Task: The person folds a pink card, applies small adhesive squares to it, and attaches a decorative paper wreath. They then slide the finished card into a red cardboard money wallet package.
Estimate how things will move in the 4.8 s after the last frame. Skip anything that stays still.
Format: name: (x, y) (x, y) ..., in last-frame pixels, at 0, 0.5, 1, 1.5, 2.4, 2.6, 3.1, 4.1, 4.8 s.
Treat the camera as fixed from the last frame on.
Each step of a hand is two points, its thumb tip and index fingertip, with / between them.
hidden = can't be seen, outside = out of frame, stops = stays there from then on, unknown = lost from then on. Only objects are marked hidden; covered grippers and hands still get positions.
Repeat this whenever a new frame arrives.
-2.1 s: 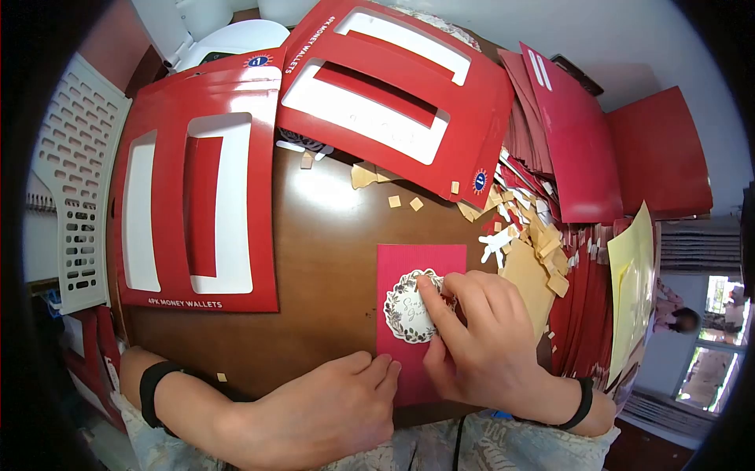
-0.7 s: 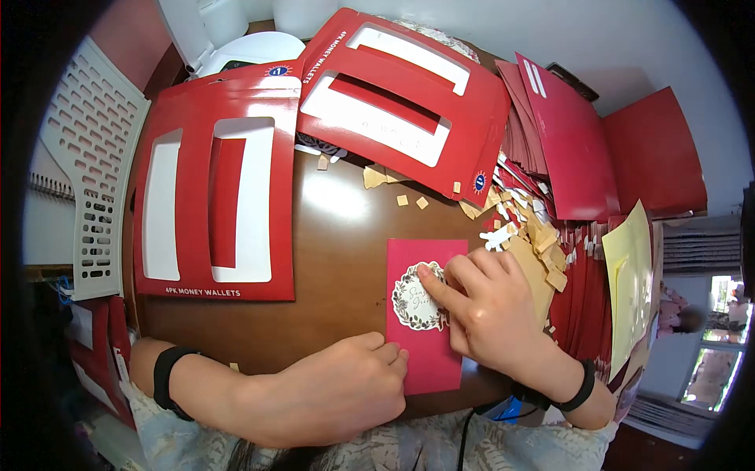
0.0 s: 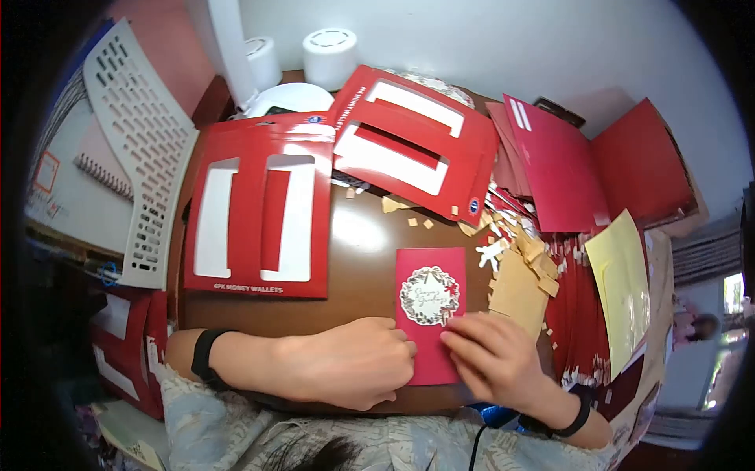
pink card decorated with a wreath: (429, 316) (379, 320) (321, 312) (334, 316) stops
pink folding card with white inside: (557, 167) (557, 167) (557, 167) (557, 167) (558, 168) (557, 162) (462, 205) (607, 197) (449, 310)
left hand: (378, 395)/(383, 362) (321, 223)/(316, 223) (325, 227)/(327, 223) (367, 257)/(368, 242) (380, 296)/(385, 273) (385, 257)/(393, 236) (342, 126)/(375, 130) (398, 186)/(390, 134) (388, 267)/(391, 237)
right hand: (459, 350)/(448, 325) (400, 374)/(390, 346) (352, 353)/(332, 322) (527, 280)/(530, 268) (544, 234)/(544, 219) (560, 231)/(562, 217) (555, 315)/(561, 300) (635, 326)/(643, 298) (488, 365)/(527, 317)

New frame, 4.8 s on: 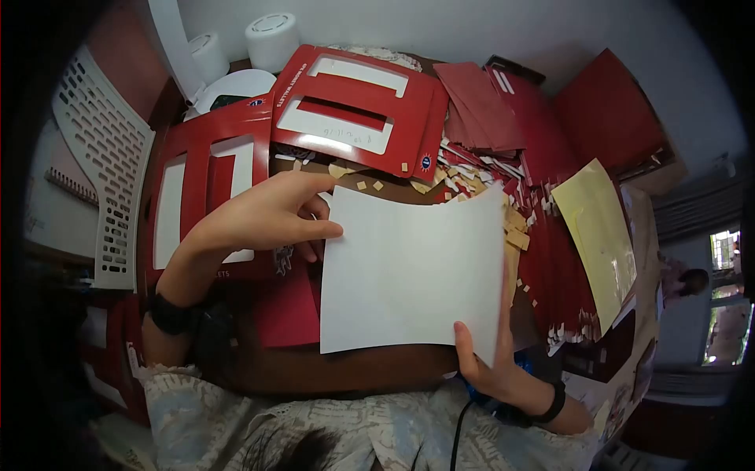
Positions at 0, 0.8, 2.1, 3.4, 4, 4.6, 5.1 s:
pink folding card with white inside: (413, 273) (379, 271) (389, 271) (397, 291) (404, 288) (405, 284) (398, 282)
left hand: (334, 230)/(338, 201) (326, 204)/(341, 156) (357, 308)/(394, 276) (358, 342)/(421, 225) (400, 319)/(413, 228) (380, 326)/(386, 236) (390, 336)/(384, 240)
right hand: (460, 328)/(493, 270) (382, 358)/(411, 278) (393, 318)/(425, 246) (373, 332)/(391, 261) (411, 306)/(398, 251) (408, 299)/(416, 241) (404, 302)/(413, 247)

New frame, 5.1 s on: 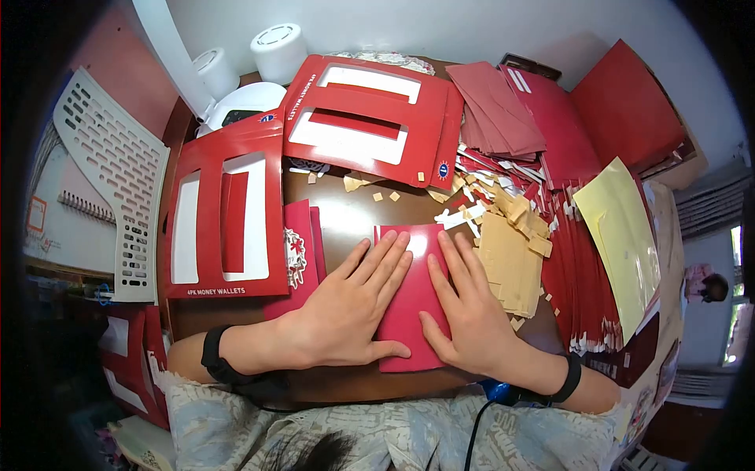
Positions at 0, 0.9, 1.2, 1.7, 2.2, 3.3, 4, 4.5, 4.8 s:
right hand: (422, 315)/(430, 259) (385, 314)/(406, 242) (389, 311)/(414, 239) (390, 310)/(412, 238) (393, 327)/(420, 255) (399, 320)/(425, 247) (424, 190)/(428, 179) (419, 179)/(423, 178) (418, 178)/(427, 181)

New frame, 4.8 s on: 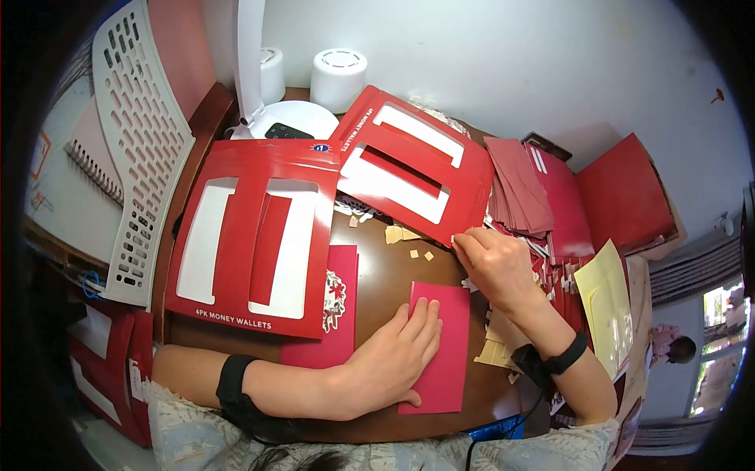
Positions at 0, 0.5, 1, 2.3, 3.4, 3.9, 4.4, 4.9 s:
pink folding card with white inside: (436, 347) (436, 347) (436, 347) (432, 368) (431, 355) stops
small adhesive square: hidden hidden (446, 244) (456, 337) (437, 329) stops
left hand: (410, 397)/(430, 322) (410, 395)/(429, 322) (411, 395)/(429, 322) (396, 407)/(416, 360) (413, 394)/(418, 362) stops
right hand: (457, 243)/(463, 247) (453, 243)/(462, 250) (449, 243)/(462, 249) (469, 352)/(463, 337) (446, 346)/(444, 332) stops

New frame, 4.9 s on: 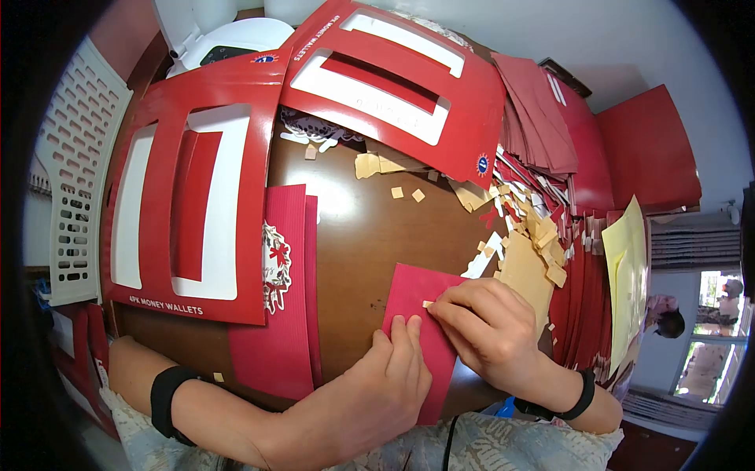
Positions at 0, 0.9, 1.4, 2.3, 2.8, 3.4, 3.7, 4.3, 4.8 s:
pink folding card with white inside: (419, 339) (425, 355) (425, 353) (429, 359) (425, 358) stops
white paper wreath: hidden hidden hidden hidden hidden hidden (378, 157) (366, 181) (369, 210)
left hand: (395, 388)/(404, 346) (381, 382)/(404, 343) (379, 389)/(406, 337) (386, 395)/(405, 348) (369, 397)/(385, 371) (376, 394)/(381, 376) stops
right hand: (442, 325)/(437, 306) (497, 244)/(499, 232) (438, 315)/(442, 303) (436, 328)/(441, 318) (500, 233)/(498, 210) (358, 196)/(323, 142) (400, 196)/(384, 158) (364, 218)/(353, 174) (365, 241)/(354, 182)

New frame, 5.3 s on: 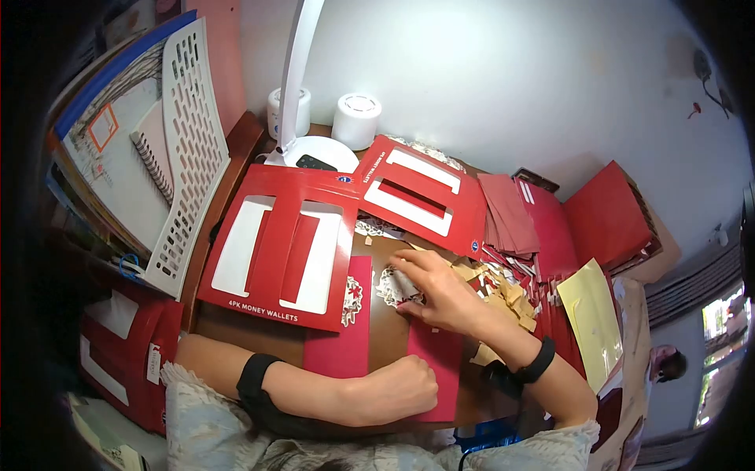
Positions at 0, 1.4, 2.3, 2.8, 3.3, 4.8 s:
white paper wreath: (400, 286) (432, 307) (452, 352) (450, 355) (458, 353) (440, 364)
left hand: (403, 396)/(402, 385) (400, 398)/(401, 385) (396, 396)/(409, 375) (402, 393)/(412, 372) (405, 392)/(411, 372) (395, 422)/(407, 394)
right hand: (401, 309)/(387, 268) (434, 305)/(433, 293) (471, 356)/(452, 322) (437, 383)/(464, 340) (451, 377)/(474, 335) (443, 392)/(451, 355)

